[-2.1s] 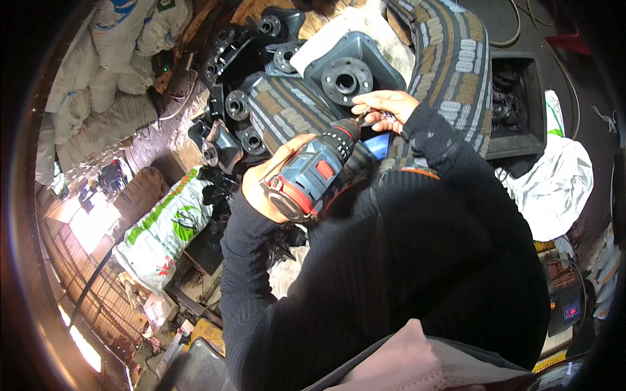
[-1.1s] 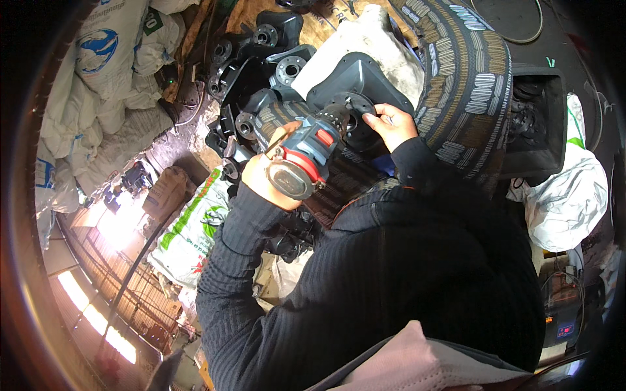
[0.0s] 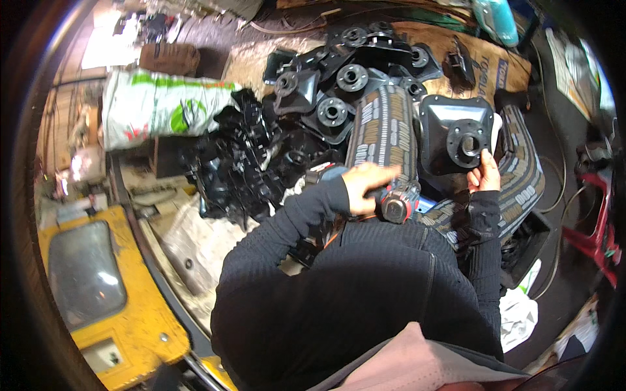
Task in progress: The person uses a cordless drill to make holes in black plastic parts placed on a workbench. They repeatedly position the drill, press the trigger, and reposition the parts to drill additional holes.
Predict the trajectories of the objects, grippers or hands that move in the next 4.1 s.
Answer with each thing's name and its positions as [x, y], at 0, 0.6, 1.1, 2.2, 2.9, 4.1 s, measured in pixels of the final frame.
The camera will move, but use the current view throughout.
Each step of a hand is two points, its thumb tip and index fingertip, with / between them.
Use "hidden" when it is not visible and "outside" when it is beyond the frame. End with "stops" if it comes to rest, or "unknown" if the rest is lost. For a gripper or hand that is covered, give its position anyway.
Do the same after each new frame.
black plastic horn with flange: [457, 137] [303, 75] hidden [312, 87] stops
black plastic horn: hidden hidden hidden [289, 97] [459, 150] [461, 142]
left hand: [377, 201]/[401, 169] [290, 86]/[290, 89] [293, 123]/[290, 118] [267, 105]/[259, 90] [438, 169]/[444, 157] [393, 173]/[404, 155]
right hand: [482, 152]/[481, 153] [476, 150]/[464, 137] [492, 170]/[486, 159] [502, 239]/[505, 245] [519, 225]/[527, 218] [472, 172]/[471, 161]

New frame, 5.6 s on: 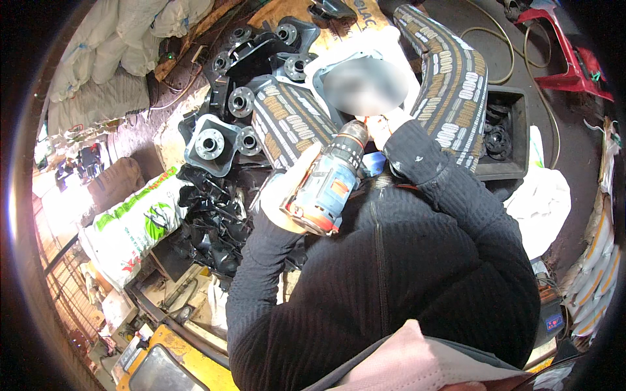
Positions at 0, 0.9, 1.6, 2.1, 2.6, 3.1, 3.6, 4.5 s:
blue and red cordless drill: [328, 181] [278, 122] [277, 101] [276, 107] [293, 111] [295, 125] [327, 154] [302, 164]
handful of small screws: hidden hidden hidden hidden hidden [394, 102] [395, 116] [382, 131]
left hand: [323, 187]/[318, 146] [285, 145]/[282, 120] [282, 129]/[280, 98] [266, 130]/[271, 110] [292, 134]/[288, 117] [304, 150]/[304, 126] [339, 175]/[344, 151] [305, 178]/[308, 153]
right hand: [367, 117]/[356, 99] [361, 88]/[364, 95] [354, 84]/[357, 93] [357, 88]/[361, 95] [362, 94]/[367, 103] [383, 85]/[376, 82] [388, 99]/[372, 90] [377, 112]/[367, 112]

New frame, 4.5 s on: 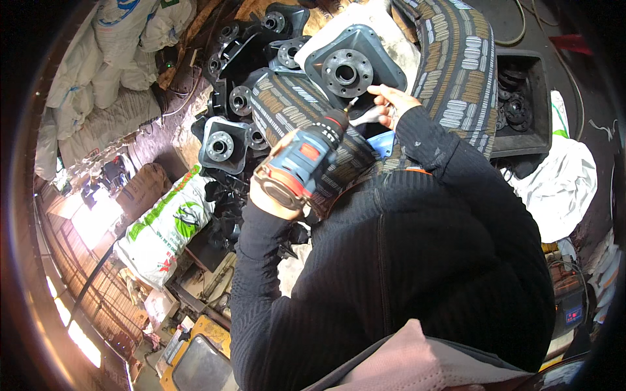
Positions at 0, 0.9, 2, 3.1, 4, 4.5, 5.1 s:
blue and red cordless drill: [301, 161] [309, 138] [325, 154] [316, 129] [332, 124] [328, 148] [340, 162]
handful of small screws: [387, 109] hidden [397, 101] [395, 107] [399, 98] [401, 94] [398, 98]
left hand: [306, 175]/[306, 149] [315, 149]/[319, 124] [338, 169]/[340, 147] [322, 152]/[317, 125] [323, 130]/[325, 113] [335, 171]/[339, 145] [345, 186]/[342, 153]
right hand: [379, 90]/[368, 91] [367, 77]/[367, 79] [384, 84]/[372, 80] [391, 88]/[377, 84] [365, 76]/[362, 80] [395, 74]/[376, 66] [391, 83]/[379, 66]

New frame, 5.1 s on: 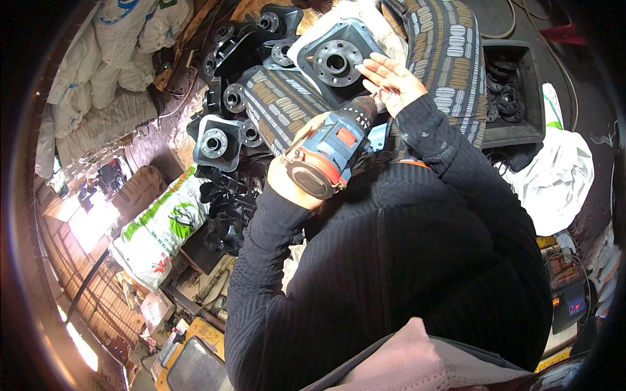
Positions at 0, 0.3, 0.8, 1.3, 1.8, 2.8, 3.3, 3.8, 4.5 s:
blue and red cordless drill: [330, 150] [325, 151] [294, 134] [307, 127] [310, 127] [277, 128] [293, 134] [284, 132] [290, 142]
handful of small screws: [388, 90] [385, 92] [384, 77] [377, 79] [377, 76] [381, 82] [384, 85] [379, 90] [372, 97]
left hand: [335, 173]/[332, 141] [324, 175]/[326, 148] [306, 153]/[311, 130] [304, 147]/[301, 119] [311, 147]/[310, 117] [291, 145]/[290, 116] [307, 156]/[309, 126] [302, 151]/[305, 126] [296, 163]/[305, 135]
right hand: [381, 75]/[369, 59] [367, 80]/[359, 62] [379, 67]/[369, 55] [364, 64]/[354, 55] [355, 70]/[345, 59] [378, 65]/[367, 59] [373, 65]/[356, 57] [367, 79]/[352, 78] [363, 82]/[344, 89]

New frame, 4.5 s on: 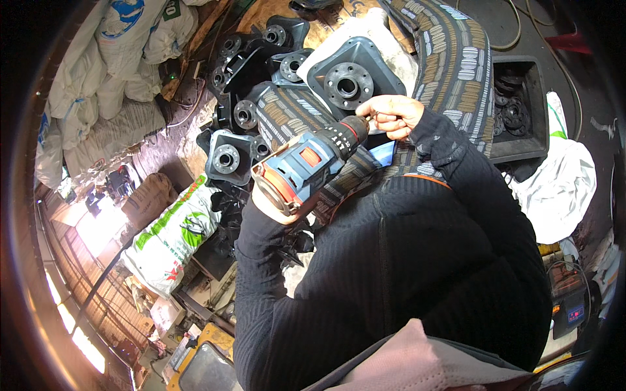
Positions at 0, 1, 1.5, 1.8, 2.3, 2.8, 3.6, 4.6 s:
blue and red cordless drill: [305, 166] [301, 106] [310, 120] [311, 98] [345, 183] [341, 187] stops
black plastic horn: [353, 77] [354, 74] [356, 74] [357, 73] [336, 66] [238, 219] [279, 198] [279, 198]
round black flange ring: [348, 86] [349, 92] [352, 94] [354, 90] [361, 57] [235, 202] hidden hidden
left hand: [312, 187]/[320, 163] [298, 126]/[302, 103] [315, 121]/[323, 100] [315, 126]/[308, 103] [329, 197]/[306, 162] [249, 214]/[253, 216] [321, 231]/[315, 234] [330, 241]/[321, 241]
right hand: [374, 105]/[356, 111] [361, 88]/[362, 86] [362, 92]/[362, 88] [362, 86]/[361, 84] [372, 49]/[370, 53] [338, 66]/[333, 63] [418, 26]/[402, 21] outside

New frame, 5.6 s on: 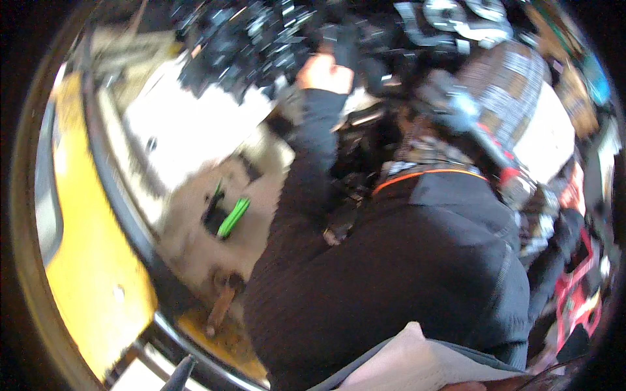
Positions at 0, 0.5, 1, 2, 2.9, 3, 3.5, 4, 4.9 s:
blue and red cordless drill: [484, 145] [484, 145] [484, 145] [484, 145] [500, 143] [518, 126] [544, 142] [548, 140] [552, 97]
black plastic horn: [337, 51] [564, 132] [538, 129] [535, 138] [541, 140] [541, 140] [541, 140] [541, 140] [530, 130]
round black flange ring: hidden hidden hidden [543, 141] [545, 141] [545, 141] [545, 141] [545, 141] [521, 125]
left hand: [343, 69]/[330, 72] [539, 128]/[566, 148] [508, 135]/[521, 128] [528, 109]/[533, 98] [489, 142]/[514, 130] [506, 144]/[530, 129] [527, 159]/[548, 152] [529, 156]/[553, 149] [536, 116]/[551, 104]
right hand: [575, 189]/[572, 177] [550, 254]/[554, 245] [529, 219]/[520, 222] [536, 151]/[535, 146] [538, 168]/[534, 156] [541, 180]/[540, 164] [538, 182]/[538, 164] [542, 186]/[541, 159] [537, 143]/[529, 140]

